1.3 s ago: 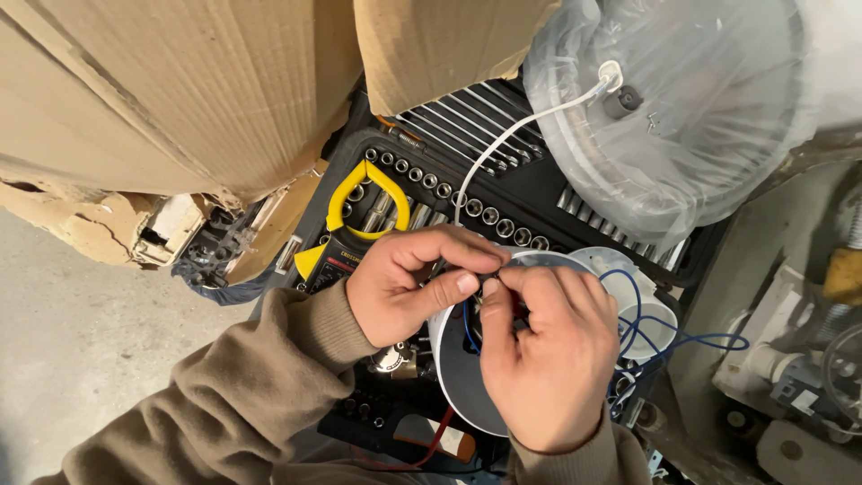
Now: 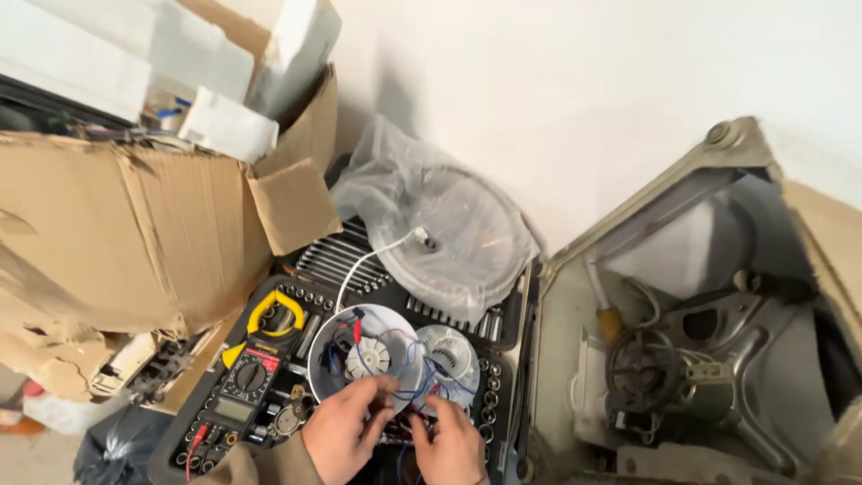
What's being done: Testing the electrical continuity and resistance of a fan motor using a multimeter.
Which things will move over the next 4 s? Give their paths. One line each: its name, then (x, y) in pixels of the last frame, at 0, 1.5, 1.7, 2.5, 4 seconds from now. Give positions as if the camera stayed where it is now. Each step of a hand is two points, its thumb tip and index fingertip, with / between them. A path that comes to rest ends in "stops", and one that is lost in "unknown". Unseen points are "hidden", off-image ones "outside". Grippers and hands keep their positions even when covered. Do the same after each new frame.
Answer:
blue jumper wire with red clips: (401, 393) (412, 432) (415, 431) (406, 382) (376, 390)
left hand: (391, 417)/(395, 387) (389, 484)/(387, 463) outside/(383, 479) (357, 431)/(365, 417) (313, 421)/(326, 407)

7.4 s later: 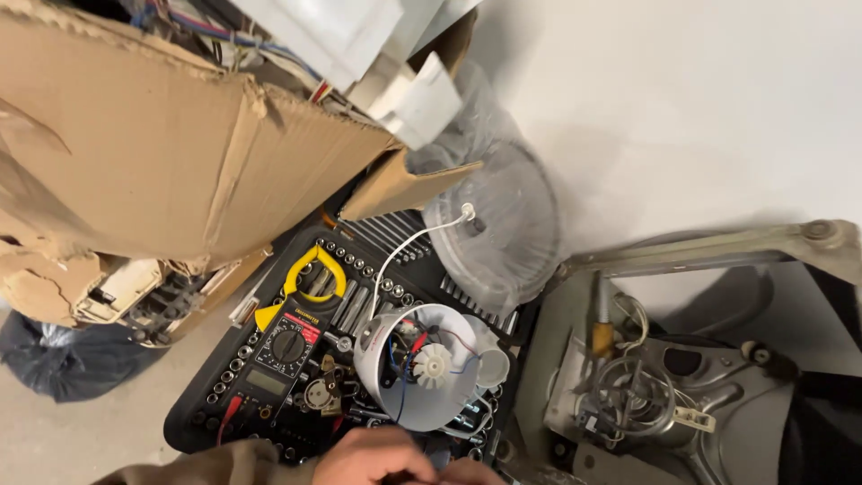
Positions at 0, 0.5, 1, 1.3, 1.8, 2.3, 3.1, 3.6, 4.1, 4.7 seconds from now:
white fan motor housing: (423, 366) (434, 357) (446, 357) (448, 351) (452, 347) (453, 349) (451, 351) (446, 346) (445, 352) (446, 355)
blue jumper wire with black clips: hidden (508, 378) (509, 360) (513, 357) (477, 386) (476, 382) (467, 357) (461, 365) stops
left hand: (410, 484)/(414, 476) (428, 314)/(432, 307) (446, 312)/(447, 302) (443, 314)/(444, 303) (438, 316)/(438, 308) (446, 315)/(449, 301) (447, 319)/(450, 306) (441, 325)/(444, 317) stops

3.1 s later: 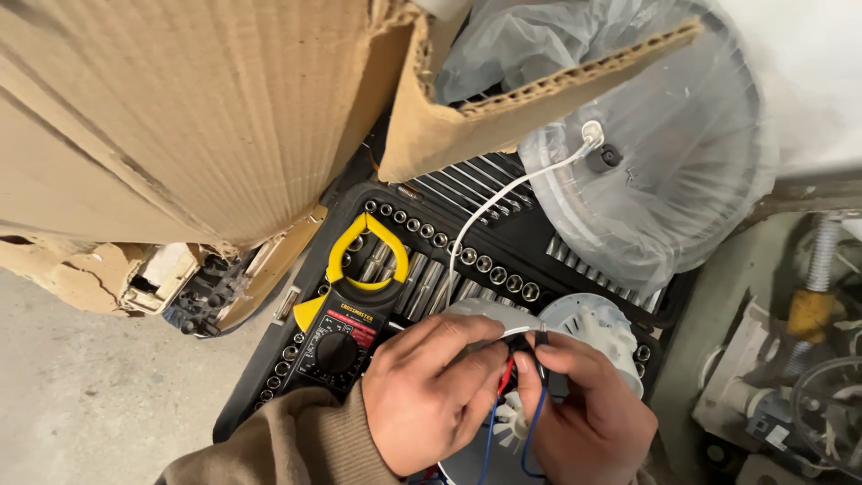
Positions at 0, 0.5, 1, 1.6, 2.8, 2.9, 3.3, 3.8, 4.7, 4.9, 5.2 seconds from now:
white fan motor housing: (506, 411) (499, 403) (498, 411) (498, 417) (477, 396) (484, 381) (486, 326) (493, 340) (474, 339) stops
blue jumper wire with red clips: (490, 431) (490, 431) (490, 431) (490, 431) (490, 431) (490, 431) (490, 431) (457, 316) (433, 334) stops
blue jumper wire with black clips: (533, 424) (524, 425) (534, 430) (527, 435) (507, 422) (516, 418) hidden hidden hidden hidden hidden
left hand: (497, 372)/(501, 352) (485, 383)/(489, 373) (476, 388)/(494, 363) (476, 388)/(491, 372) (481, 339)/(509, 338) (479, 328)/(503, 327) (468, 274)/(497, 281) (473, 267)/(495, 284) (458, 273)/(476, 280) stops
right hand: (521, 360)/(542, 348) (520, 378)/(544, 367) (527, 378)/(526, 369) (534, 372)/(522, 374) (528, 362)/(543, 346) (543, 382)/(549, 351) (422, 360)/(439, 336) (437, 332)/(444, 317) (446, 339)/(454, 328) (452, 332)/(454, 325) (453, 323)/(456, 321)

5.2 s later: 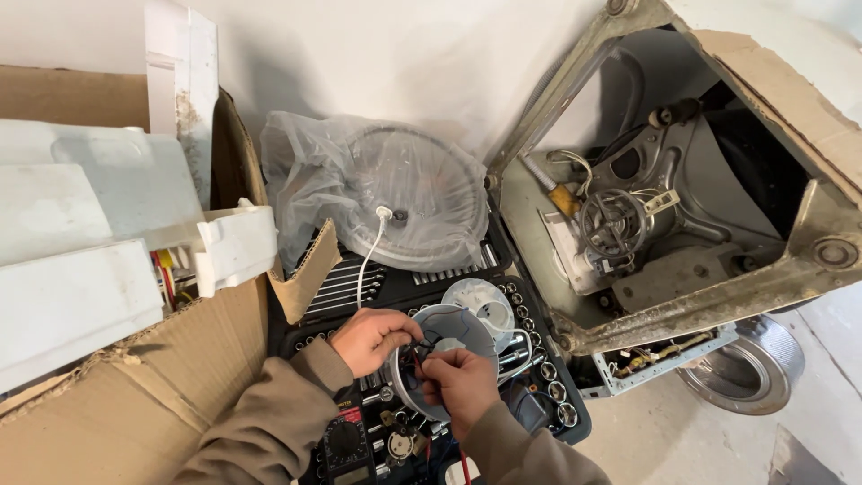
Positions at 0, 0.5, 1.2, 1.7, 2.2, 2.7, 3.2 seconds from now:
blue jumper wire with red clips: (420, 373) (424, 370) (427, 372) (433, 371) (447, 382) (455, 398) (448, 393)

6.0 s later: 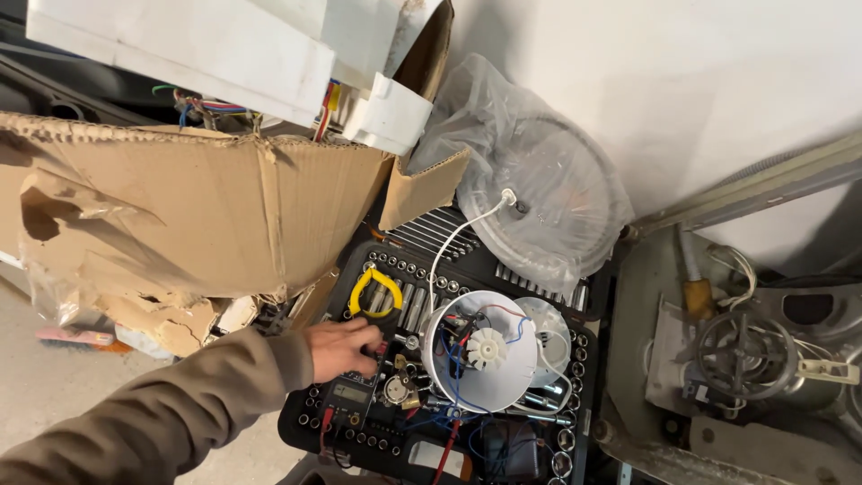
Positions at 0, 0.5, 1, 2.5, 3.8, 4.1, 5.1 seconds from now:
red multimeter probe: (448, 446) (448, 446) (448, 446) outside outside outside outside
left hand: (347, 369)/(365, 374) (353, 364)/(369, 364) (368, 428)/(378, 406) outside outside outside outside

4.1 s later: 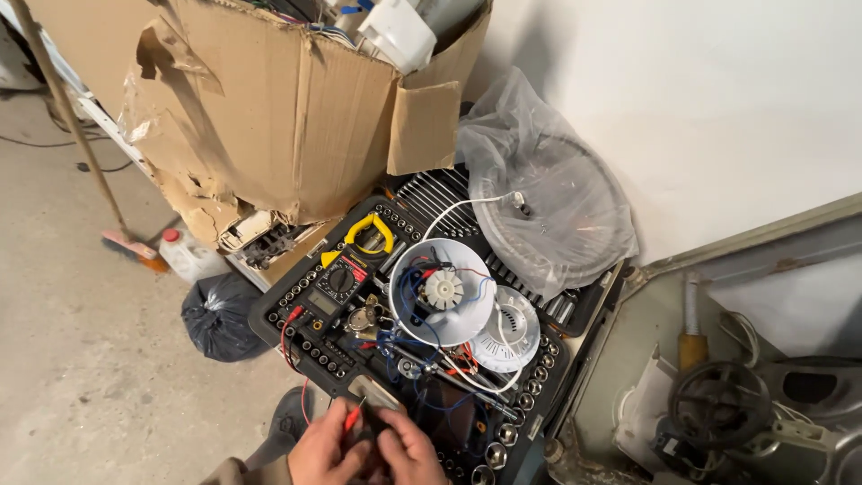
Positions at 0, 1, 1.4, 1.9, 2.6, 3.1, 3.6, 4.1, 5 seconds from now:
red multimeter probe: (352, 419) (383, 434) (379, 424) hidden hidden (352, 341) (342, 356) (316, 368) (346, 394)
black multimeter probe: hidden outside (405, 469) (399, 464) (382, 471) (399, 445) (388, 397) (377, 390) (382, 393)
left hand: (363, 442)/(356, 422) (376, 444)/(395, 439) (379, 436)/(396, 432) (368, 427)/(378, 430) (351, 431)/(358, 435) (351, 378)/(351, 342) (336, 378)/(334, 355) (326, 383)/(331, 368) (314, 425)/(327, 405)
right hand: (379, 439)/(372, 413) outside outside (410, 478)/(407, 482) (384, 479)/(382, 467) (403, 452)/(395, 444) (371, 403)/(367, 401) (367, 396)/(365, 393) (365, 398)/(358, 400)

